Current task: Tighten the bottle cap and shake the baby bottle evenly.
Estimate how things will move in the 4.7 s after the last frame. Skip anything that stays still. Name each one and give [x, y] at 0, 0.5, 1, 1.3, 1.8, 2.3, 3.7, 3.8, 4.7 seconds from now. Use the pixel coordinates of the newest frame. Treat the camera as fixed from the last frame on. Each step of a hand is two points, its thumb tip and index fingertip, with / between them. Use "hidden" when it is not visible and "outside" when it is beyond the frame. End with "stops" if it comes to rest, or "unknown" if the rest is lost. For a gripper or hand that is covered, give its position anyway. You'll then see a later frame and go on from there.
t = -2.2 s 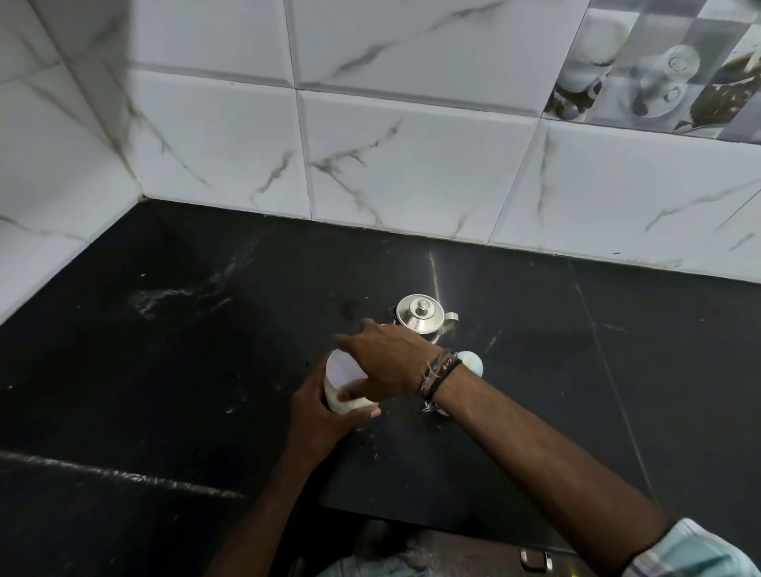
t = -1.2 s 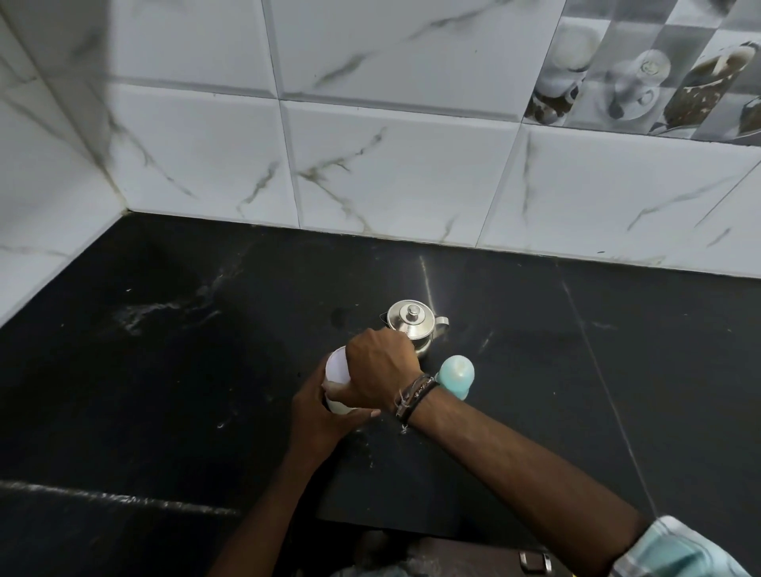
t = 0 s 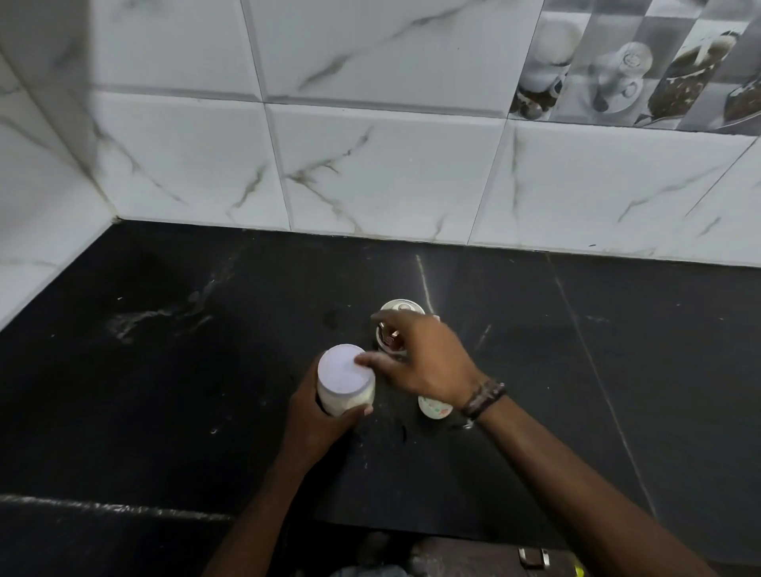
baby bottle with blue collar: [438, 402] [438, 402] [445, 386] [474, 340] [499, 322] [494, 316] [495, 321] [498, 323] [512, 330]
left hand: [370, 412]/[336, 360] [373, 412]/[329, 357] [362, 423]/[317, 373] [355, 431]/[320, 384] stops
right hand: [356, 355]/[370, 322] [478, 412]/[472, 347] [429, 408]/[431, 372] [461, 346]/[444, 338] [472, 332]/[455, 317] [469, 329]/[458, 315] [462, 337]/[478, 295] [454, 344]/[489, 276] [456, 341]/[482, 277]

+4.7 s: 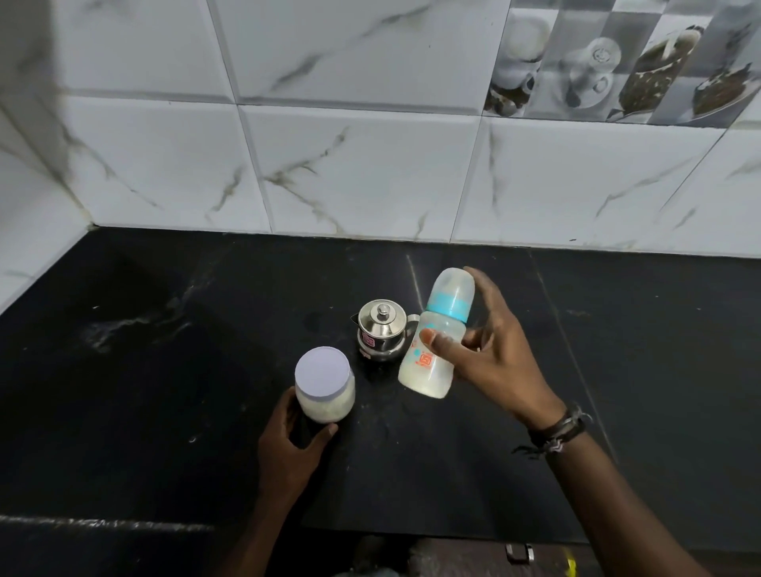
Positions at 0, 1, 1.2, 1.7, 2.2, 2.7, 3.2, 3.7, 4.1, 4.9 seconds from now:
baby bottle with blue collar: [438, 333] [442, 323] [441, 322] [439, 327] [440, 329] [450, 321] [450, 327] [448, 330] [442, 329] [448, 318]
right hand: [427, 341]/[453, 275] [430, 332]/[461, 265] [434, 331]/[464, 264] [434, 338]/[456, 268] [433, 338]/[459, 267] [438, 339]/[445, 313] [450, 342]/[445, 317] [430, 347]/[447, 314] [432, 342]/[440, 317] [445, 319]/[439, 309]

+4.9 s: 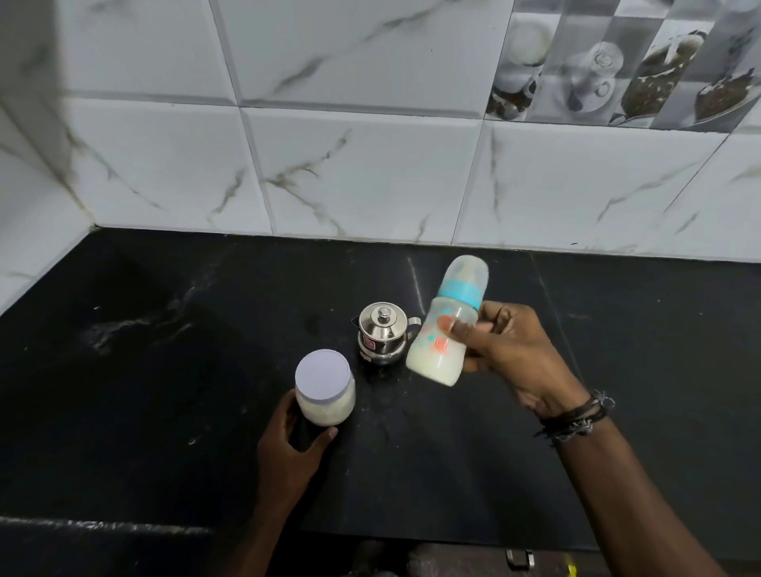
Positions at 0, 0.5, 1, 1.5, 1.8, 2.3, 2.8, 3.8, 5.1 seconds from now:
baby bottle with blue collar: [449, 321] [439, 335] [458, 314] [442, 333] [448, 328] [452, 323] [453, 320] [445, 330] [441, 339]
right hand: [446, 323]/[440, 313] [443, 337]/[432, 324] [458, 315]/[448, 307] [446, 338]/[435, 320] [453, 335]/[441, 316] [454, 328]/[441, 314] [451, 323]/[442, 314] [443, 332]/[436, 322] [443, 341]/[432, 330]

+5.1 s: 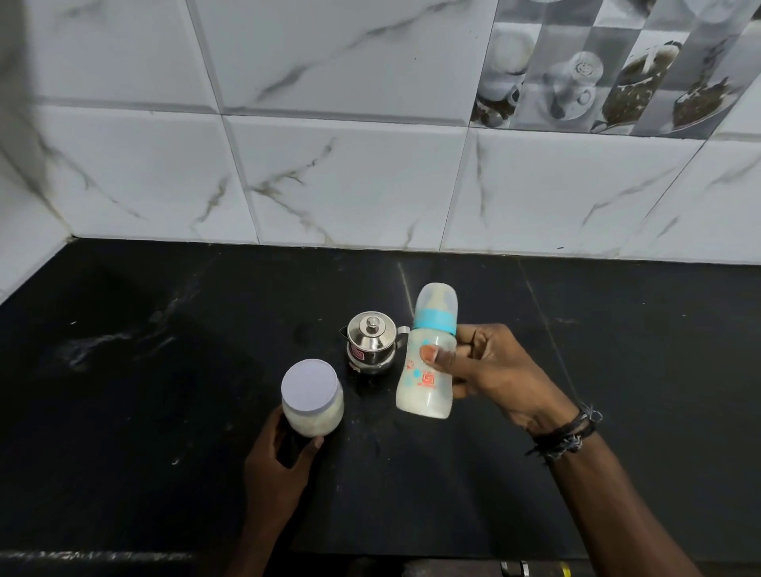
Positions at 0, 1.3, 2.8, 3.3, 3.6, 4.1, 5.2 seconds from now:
baby bottle with blue collar: [429, 351] [433, 347] [436, 339] [433, 348] [429, 349] [432, 345] [443, 332]
right hand: [431, 354]/[420, 342] [433, 351]/[423, 336] [437, 342]/[427, 329] [433, 349]/[422, 337] [431, 350]/[418, 339] [435, 346]/[423, 336] [442, 329]/[432, 325]

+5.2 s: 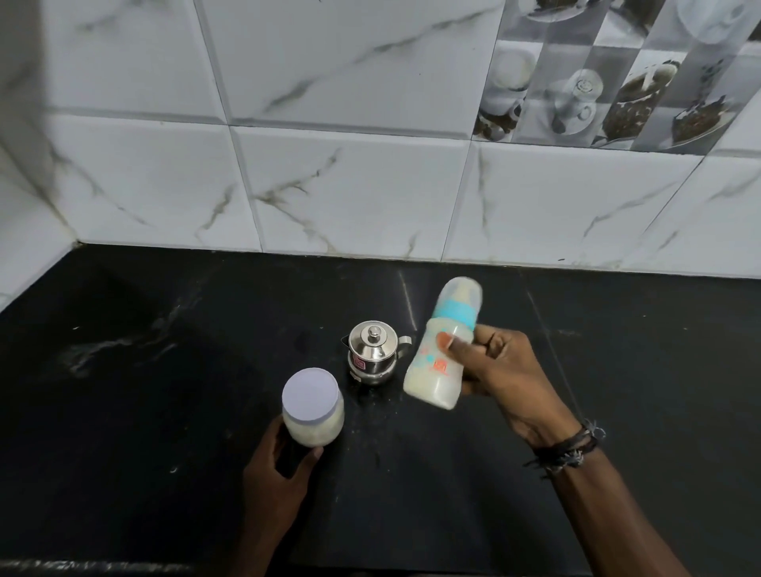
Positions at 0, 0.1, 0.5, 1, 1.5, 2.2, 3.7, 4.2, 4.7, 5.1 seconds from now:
baby bottle with blue collar: [445, 343] [436, 363] [449, 342] [445, 350] [441, 363] [446, 346] [439, 354] [451, 340] [447, 347] [441, 344]
right hand: [444, 340]/[434, 335] [436, 359]/[425, 351] [446, 339]/[438, 334] [442, 346]/[434, 340] [438, 361]/[427, 350] [444, 345]/[435, 339] [440, 351]/[429, 344] [449, 338]/[440, 331] [446, 341]/[438, 334] [440, 340]/[432, 334]

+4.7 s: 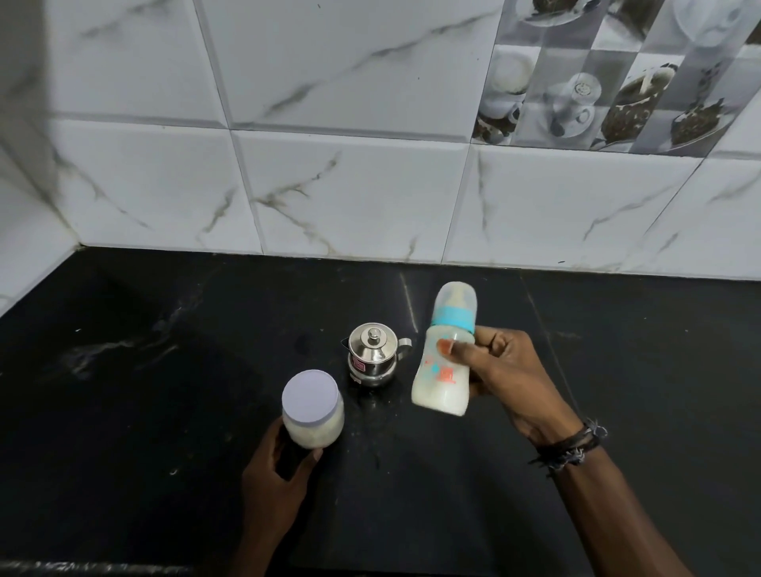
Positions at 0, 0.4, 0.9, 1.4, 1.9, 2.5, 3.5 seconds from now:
baby bottle with blue collar: [446, 349] [439, 346] [444, 341] [436, 343] [436, 336] [422, 358] [385, 410]
right hand: [444, 343]/[437, 336] [439, 342]/[431, 336] [442, 338]/[435, 332] [437, 346]/[428, 333] [439, 341]/[430, 326] [417, 375]/[417, 337] [376, 437]/[387, 392]

